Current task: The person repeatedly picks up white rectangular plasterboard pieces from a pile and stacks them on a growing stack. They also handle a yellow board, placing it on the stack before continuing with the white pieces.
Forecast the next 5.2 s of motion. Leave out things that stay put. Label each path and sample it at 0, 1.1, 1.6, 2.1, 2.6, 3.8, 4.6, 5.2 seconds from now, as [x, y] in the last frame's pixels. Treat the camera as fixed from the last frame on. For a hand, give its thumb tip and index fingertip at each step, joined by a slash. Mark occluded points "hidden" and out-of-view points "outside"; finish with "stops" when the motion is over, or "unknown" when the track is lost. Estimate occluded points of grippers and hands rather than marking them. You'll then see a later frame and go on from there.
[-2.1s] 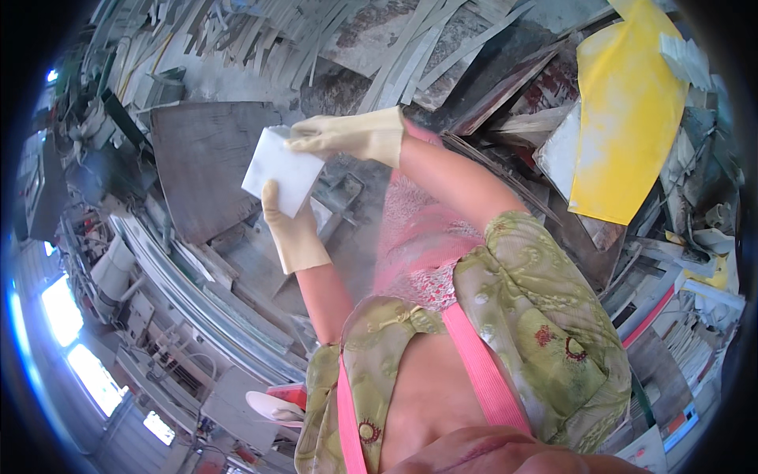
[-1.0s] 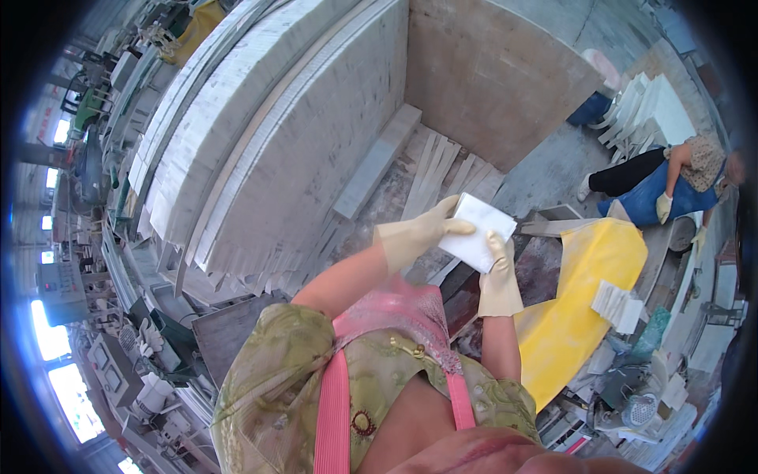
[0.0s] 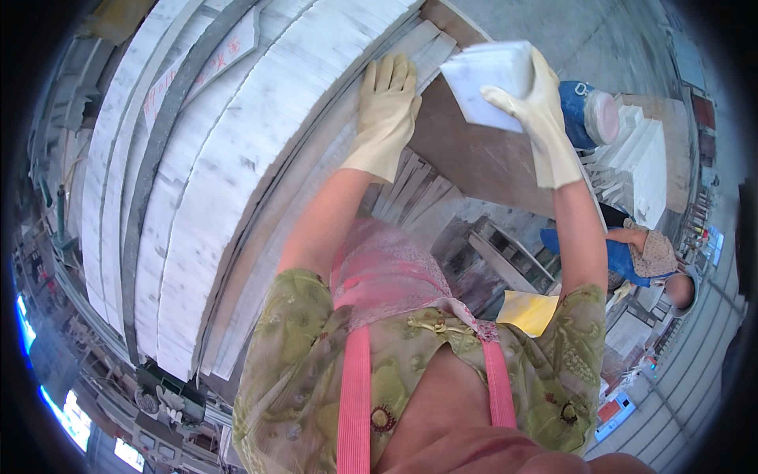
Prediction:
bundle of white rectangular tiles: [489, 85] [441, 40] [443, 36] [441, 35] [440, 30] [433, 29] [440, 33] [436, 39]
right hand: [482, 89]/[507, 49] [436, 45]/[460, 12] [520, 70]/[492, 57] [465, 48]/[458, 38] [459, 31]/[485, 13] [448, 27]/outside [465, 54]/[464, 47] [468, 34]/[486, 38]

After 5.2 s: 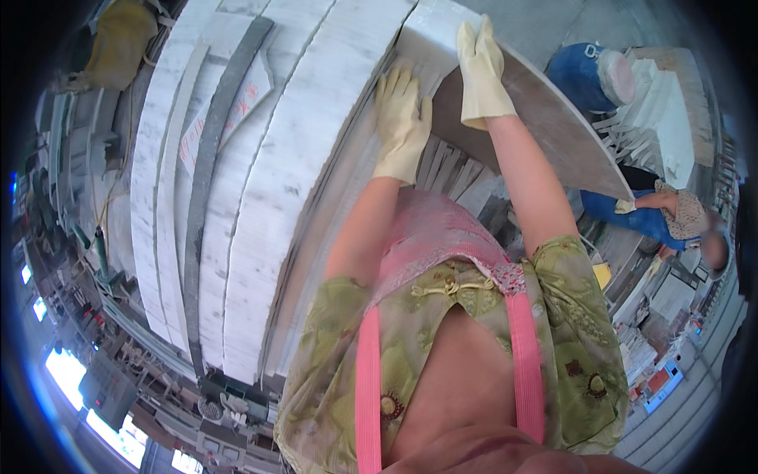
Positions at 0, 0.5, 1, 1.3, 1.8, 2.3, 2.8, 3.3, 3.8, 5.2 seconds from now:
left hand: [426, 96]/[420, 81] [426, 98]/[418, 80] [426, 93]/[420, 80] [427, 92]/[421, 80] [421, 92]/[419, 79] [373, 186]/[360, 163] [316, 278]/[281, 272] [313, 277]/[285, 284] [332, 274]/[310, 281] [458, 397]/[461, 393]
right hand: [465, 27]/[483, 26] [419, 33]/outside [424, 39]/outside [427, 35]/outside [504, 198]/[506, 189] [506, 258]/[503, 251] [499, 295]/[495, 291] [476, 278]/[474, 272] [444, 325]/[442, 321] [463, 382]/[459, 377]

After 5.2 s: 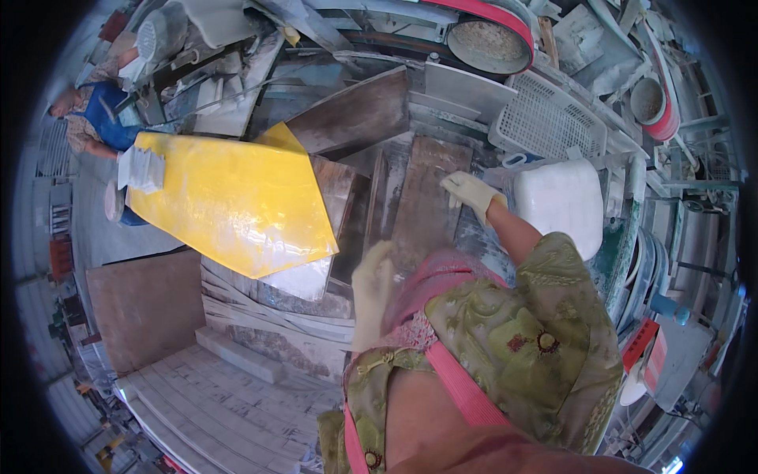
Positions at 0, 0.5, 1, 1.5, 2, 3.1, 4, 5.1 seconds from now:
small white tile piece: hidden hidden hidden outside outside [269, 206] [291, 214] [265, 218]
left hand: [384, 260]/[386, 246] [348, 172]/[351, 160] [360, 93]/[357, 90] [370, 99]/[364, 97] [370, 105]/[359, 108] [270, 191]/[278, 205] [275, 207]/[278, 218] [279, 209]/[276, 213]
right hand: [445, 185]/[446, 191] [496, 134]/[493, 147] [444, 8]/outside outside [389, 1]/outside [299, 212]/[282, 206] [403, 4]/outside [384, 4]/outside

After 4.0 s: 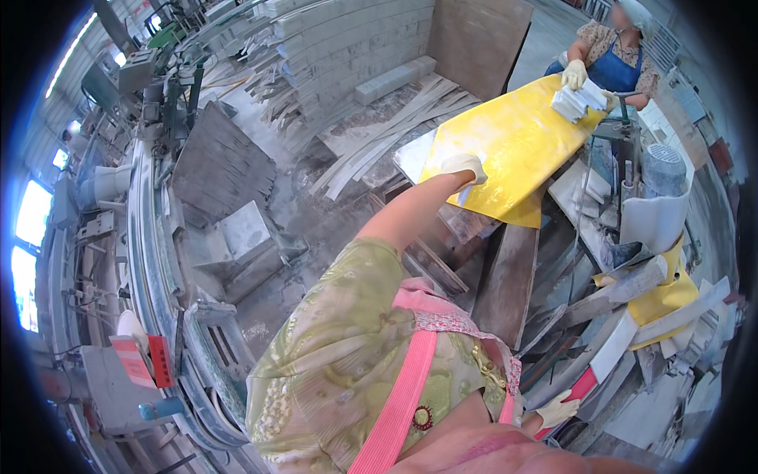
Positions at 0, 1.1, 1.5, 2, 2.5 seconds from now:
small white tile piece: [468, 185] [477, 163] stops
right hand: [570, 390]/[579, 401] [580, 375]/[591, 379] [582, 376]/[590, 381] [578, 379]/[587, 385] [574, 382]/[583, 388]

